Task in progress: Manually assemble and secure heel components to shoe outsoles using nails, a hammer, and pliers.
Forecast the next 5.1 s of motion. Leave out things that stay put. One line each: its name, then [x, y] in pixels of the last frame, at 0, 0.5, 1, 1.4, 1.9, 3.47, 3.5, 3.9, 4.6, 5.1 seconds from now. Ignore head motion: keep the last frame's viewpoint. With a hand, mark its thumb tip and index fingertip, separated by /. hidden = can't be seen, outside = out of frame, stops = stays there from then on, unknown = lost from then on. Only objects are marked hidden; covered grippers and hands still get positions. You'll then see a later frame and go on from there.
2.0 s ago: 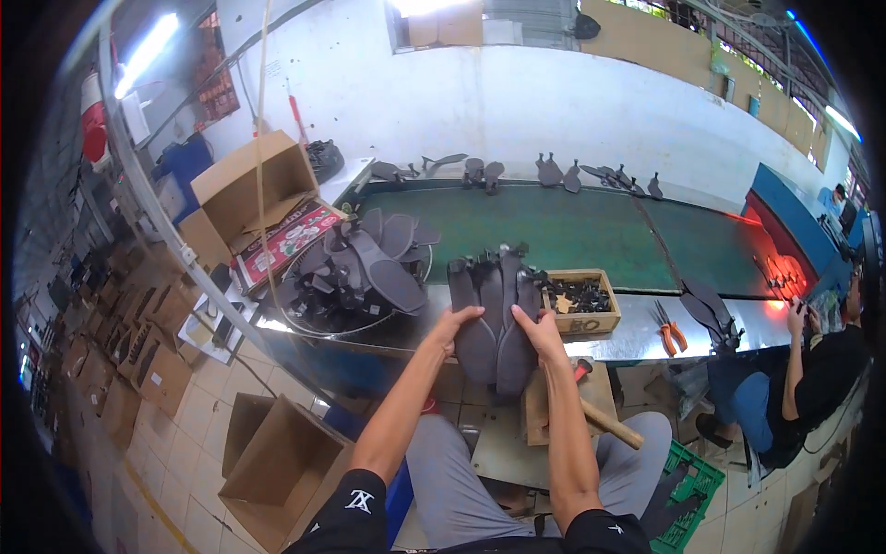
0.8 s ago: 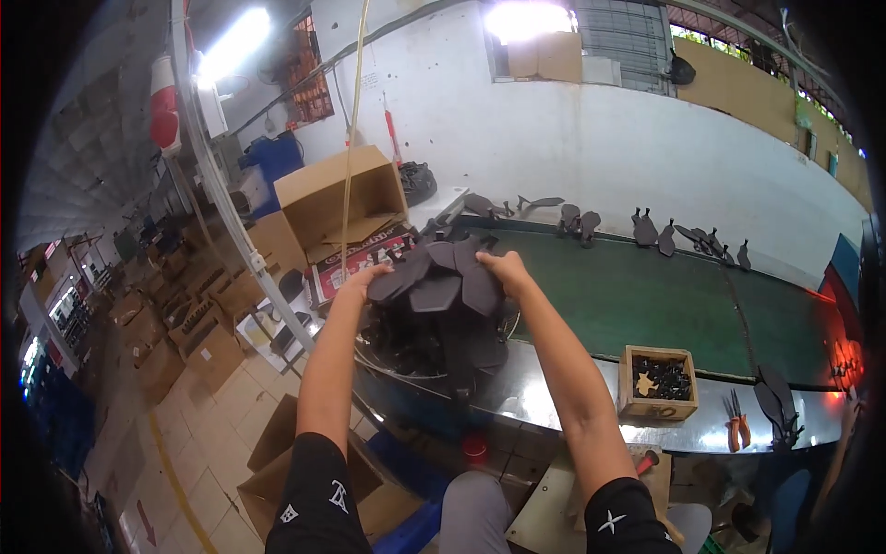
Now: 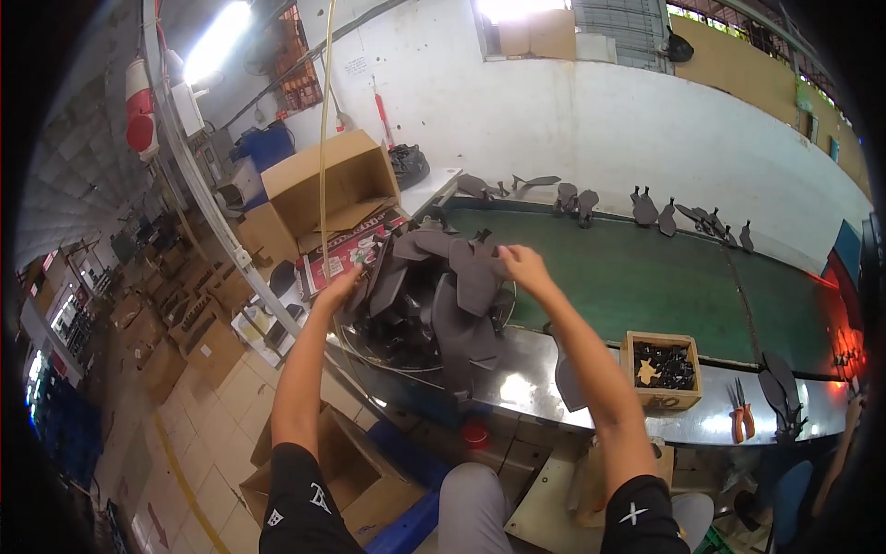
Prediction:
dark grey heeled sole: [568, 377] [562, 355] [549, 363] [539, 306] [432, 284] hidden hidden hidden hidden hidden
dark grey heeled sole: [451, 339] [451, 339] [423, 376] [392, 223] [392, 252] hidden hidden hidden hidden hidden
red-headed hammer with wooden handle: [632, 474] [632, 474] [632, 474] hidden hidden [684, 510] [691, 516] [711, 526] [748, 464] [681, 422]
dark grey heeled sole: hidden hidden hidden hidden hidden [665, 518] [653, 514] [669, 508] [669, 508] [600, 504]
small black heel tip with pin: hidden hidden hidden hidden hidden hidden hidden hidden [695, 453] [642, 439]
left hand: [362, 263]/[365, 280] [427, 383]/[409, 383] [422, 432]/[420, 435] [369, 253]/[368, 260] [377, 257]/[370, 269] [640, 446]/[637, 425] [638, 444]/[633, 414] [662, 340]/[662, 338] [681, 460]/[680, 452] [621, 451]/[621, 430]
right hand: [498, 248]/[504, 249] [562, 400]/[588, 361] [540, 376]/[577, 353] [547, 286]/[540, 278] [439, 285]/[458, 307] [666, 546]/[680, 531] [671, 550]/[682, 539] [687, 529]/[679, 531] [707, 478]/[705, 459] [655, 448]/[657, 436]

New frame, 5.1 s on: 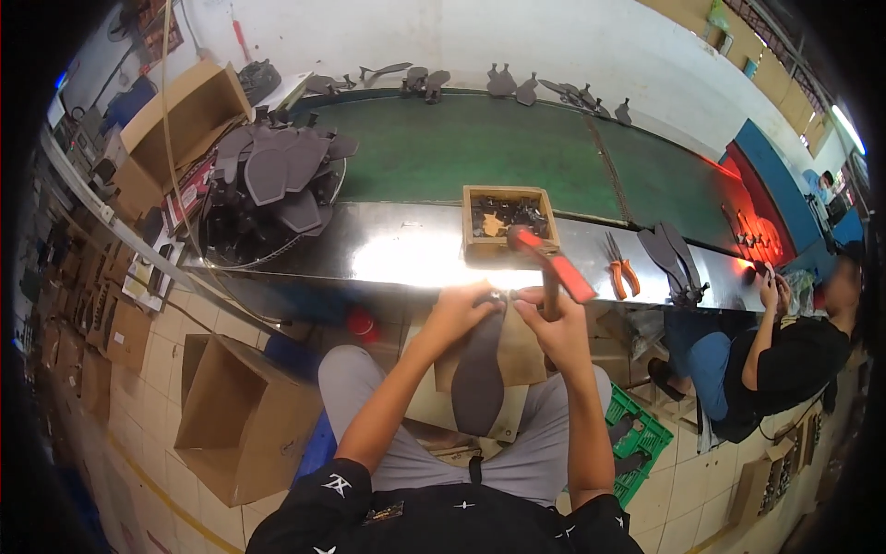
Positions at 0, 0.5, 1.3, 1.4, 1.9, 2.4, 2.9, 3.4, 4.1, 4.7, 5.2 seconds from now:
red-headed hammer with wooden handle: [551, 277] [499, 316] [515, 323] [542, 329] [527, 327] [487, 340] [502, 345] [502, 345] [502, 345] [497, 345] [618, 441]
dark grey heeled sole: [479, 371] [487, 382] [489, 385] [489, 383] [491, 381] [477, 481] [469, 525] [443, 407] [388, 268] stops
dark grey heeled sole: hidden hidden hidden hidden hidden hidden hidden hidden [676, 259] [442, 299] [478, 352]
small black heel tip with pin: [507, 295] hidden hidden hidden hidden hidden [518, 488] hidden hidden hidden hidden
left hand: [497, 313]/[494, 291] [490, 328]/[490, 312] [497, 329]/[499, 316] [496, 336]/[495, 300] [489, 336]/[489, 309] [493, 447]/[501, 447] [496, 505]/[507, 505] [446, 352]/[459, 342] [443, 255]/[443, 212] [458, 240]/[401, 181] [502, 275]/[478, 232]
right hand: [523, 305]/[525, 292] [513, 330]/[505, 311] [524, 368]/[534, 334] [536, 379]/[543, 337] [526, 362]/[535, 328] [513, 373]/[512, 345] [519, 500]/[508, 470] [562, 349]/[565, 326] [671, 225]/[671, 236] [516, 377]/[541, 322] [591, 443]/[596, 445]

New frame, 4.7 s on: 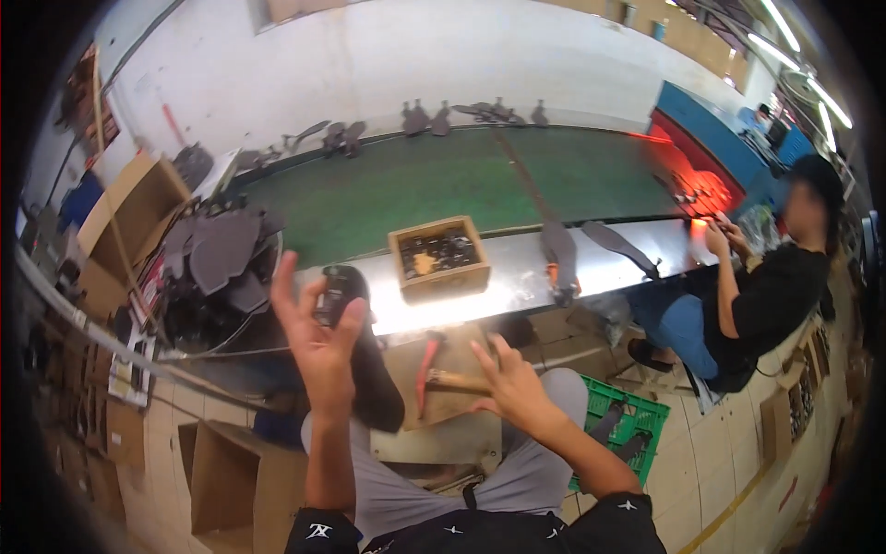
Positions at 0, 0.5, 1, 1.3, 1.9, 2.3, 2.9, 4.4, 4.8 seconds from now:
red-headed hammer with wooden handle: [446, 378] [602, 431] [563, 403] [561, 375] [550, 313] [532, 295] [455, 326] [470, 352] [511, 344]
dark grey heeled sole: [363, 353] [433, 389] [426, 367] [426, 367] [426, 367] [434, 371] [445, 420] stops
small black heel tip with pin: hidden hidden hidden hidden [480, 344] [468, 330] [439, 344] hidden [435, 371]
left hand: [357, 299]/[299, 258] [433, 312]/[400, 278] [407, 249]/[406, 245] [404, 248]/[403, 249] [457, 355]/[459, 345] [422, 301]/[411, 283] [442, 357]/[420, 307] [446, 365]/[420, 315] [434, 384]/[437, 371]
right hand: [474, 403]/[478, 346] [575, 442]/[580, 442] [543, 418]/[538, 415] [535, 392]/[529, 389] [479, 358]/[475, 332] [482, 339]/[478, 328] [454, 349]/[449, 331] [482, 398]/[482, 361] [501, 395]/[502, 369]

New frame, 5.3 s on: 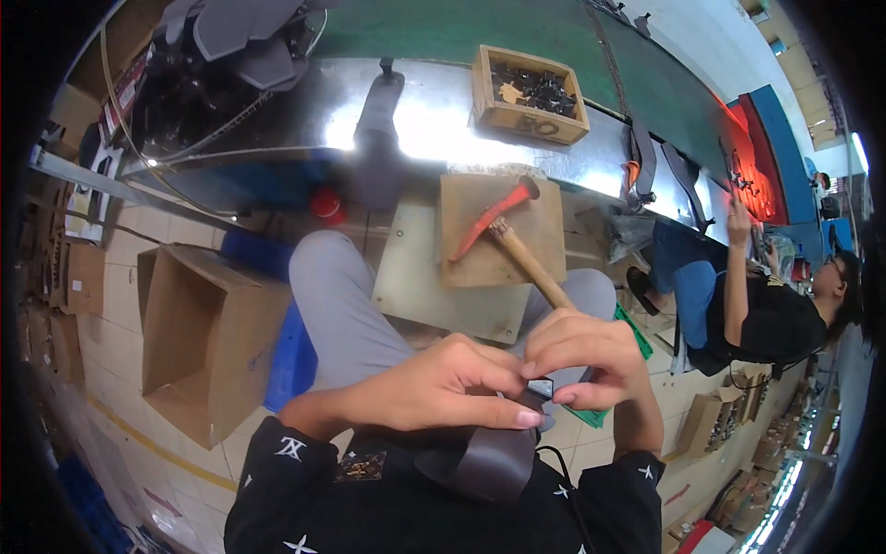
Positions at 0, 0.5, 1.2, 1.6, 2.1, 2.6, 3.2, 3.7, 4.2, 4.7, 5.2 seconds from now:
red-headed hammer with wooden handle: [508, 238] [508, 238] [508, 238] [508, 238] [508, 238] [617, 337] [608, 284] [630, 280] [647, 268] [719, 311] [703, 306]
dark grey heeled sole: [491, 450] [474, 456] [332, 131] [385, 112] stops
dark grey heeled sole: [685, 181] [685, 181] [685, 181] [700, 158] [479, 284] [495, 263] stops
small black heel tip with pin: [540, 389] [550, 425] hidden hidden hidden hidden hidden hidden hidden hidden hidden
small black heel tip with pin: hidden hidden hidden hidden hidden hidden hidden hidden hidden [639, 317] [610, 325]
left hand: [525, 421]/[534, 411] [523, 455]/[529, 450] [344, 59]/[330, 36] [468, 109]/[474, 47] [539, 233]/[530, 170] [510, 148]/[504, 113] [479, 78]/[482, 74] [483, 81]/[486, 72] [506, 68]/[503, 64] [603, 325]/[635, 340] [578, 343]/[619, 332]
right hand: [553, 409]/[529, 367] [545, 445]/[535, 402] [696, 201]/[692, 206] [724, 186]/[734, 179] [504, 267]/[581, 208] [588, 345]/[592, 348] [582, 296]/[577, 293] [601, 285]/[599, 277] [611, 278]/[606, 270] [643, 340]/[641, 305] [619, 348]/[619, 333]

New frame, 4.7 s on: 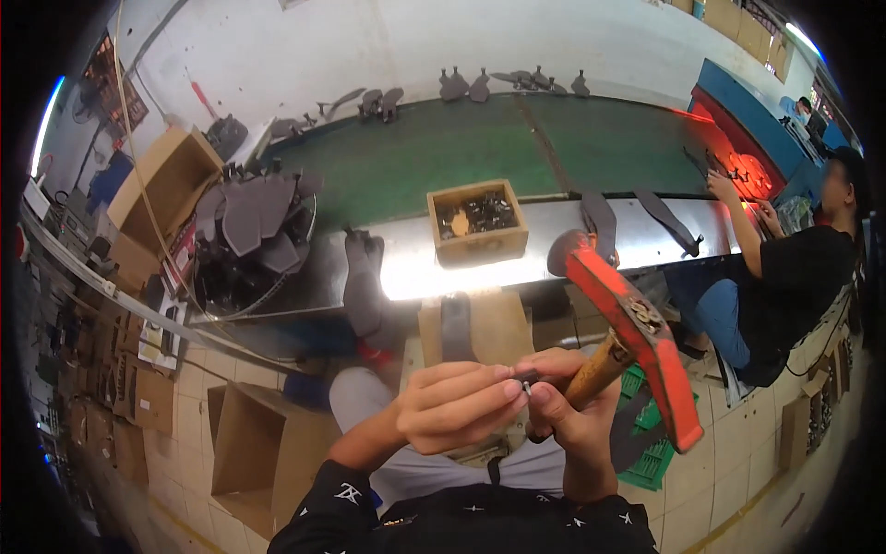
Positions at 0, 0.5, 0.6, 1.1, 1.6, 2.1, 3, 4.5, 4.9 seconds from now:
red-headed hammer with wooden handle: [619, 346] [591, 348] [588, 344] [556, 327] [535, 285] [470, 302] [524, 289] [466, 311] [498, 320]
dark grey heeled sole: [457, 335] [457, 335] [457, 335] [457, 335] [461, 370] [479, 386] stops
small black heel tip with pin: [526, 379] [514, 393] [501, 394] [502, 388] [488, 322] [484, 321] [477, 319] hidden hidden
left hand: [508, 394]/[520, 398] [503, 413]/[509, 396] [501, 410]/[490, 394] [508, 406]/[492, 386] [460, 300]/[436, 282] [471, 330]/[465, 317] [468, 326]/[472, 309] [472, 329]/[469, 312] [472, 328]/[472, 316]
right hand: [528, 396]/[522, 370] [519, 408]/[527, 397] [517, 409]/[520, 392] [504, 389]/[503, 376] [497, 333]/[495, 323] [477, 321]/[473, 307] [497, 318]/[504, 304] [479, 323]/[476, 305] [490, 358]/[495, 323]

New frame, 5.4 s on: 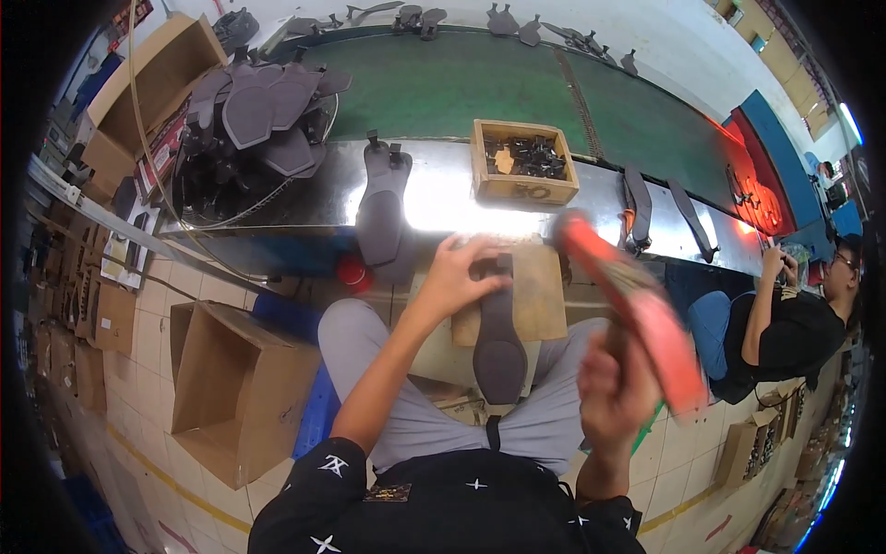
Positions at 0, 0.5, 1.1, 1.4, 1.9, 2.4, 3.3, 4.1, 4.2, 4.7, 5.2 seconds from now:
red-headed hammer with wooden handle: [630, 316] [558, 287] [512, 307] [512, 307] [512, 307] [512, 307] [614, 417] [649, 288] [655, 276] [587, 244] [523, 263]
dark grey heeled sole: [498, 335] [498, 336] [505, 476] [510, 496] [463, 317] [408, 198] stops
dark grey heeled sole: [637, 208] [637, 208] [637, 208] [637, 208] [637, 208] [645, 252] [549, 334] [549, 334] [549, 334] [490, 321] [504, 342]
small black heel tip with pin: [504, 262] [514, 314] [530, 408] [555, 426] hidden hidden hidden hidden hidden hidden hidden
small black heel tip with pin: hidden hidden hidden hidden hidden hidden hidden [566, 193] [584, 239] [553, 247] hidden
left hand: [506, 286]/[504, 246] [504, 286]/[493, 225] [525, 438]/[534, 433] [553, 446]/[561, 468] [493, 333]/[485, 288] [528, 261]/[519, 181] [493, 165]/[487, 152] [561, 198]/[550, 196] [573, 246]/[568, 242] [512, 247]/[503, 231] [502, 280]/[500, 261]
right hand: [591, 357]/[598, 329] [555, 321]/[562, 275] [525, 376]/[509, 330] [590, 423]/[528, 422] [642, 257]/[663, 247] [666, 239]/[654, 237] [601, 406]/[595, 415] [625, 290]/[611, 277] [628, 276]/[613, 257] [565, 259]/[566, 248] [527, 276]/[524, 261]

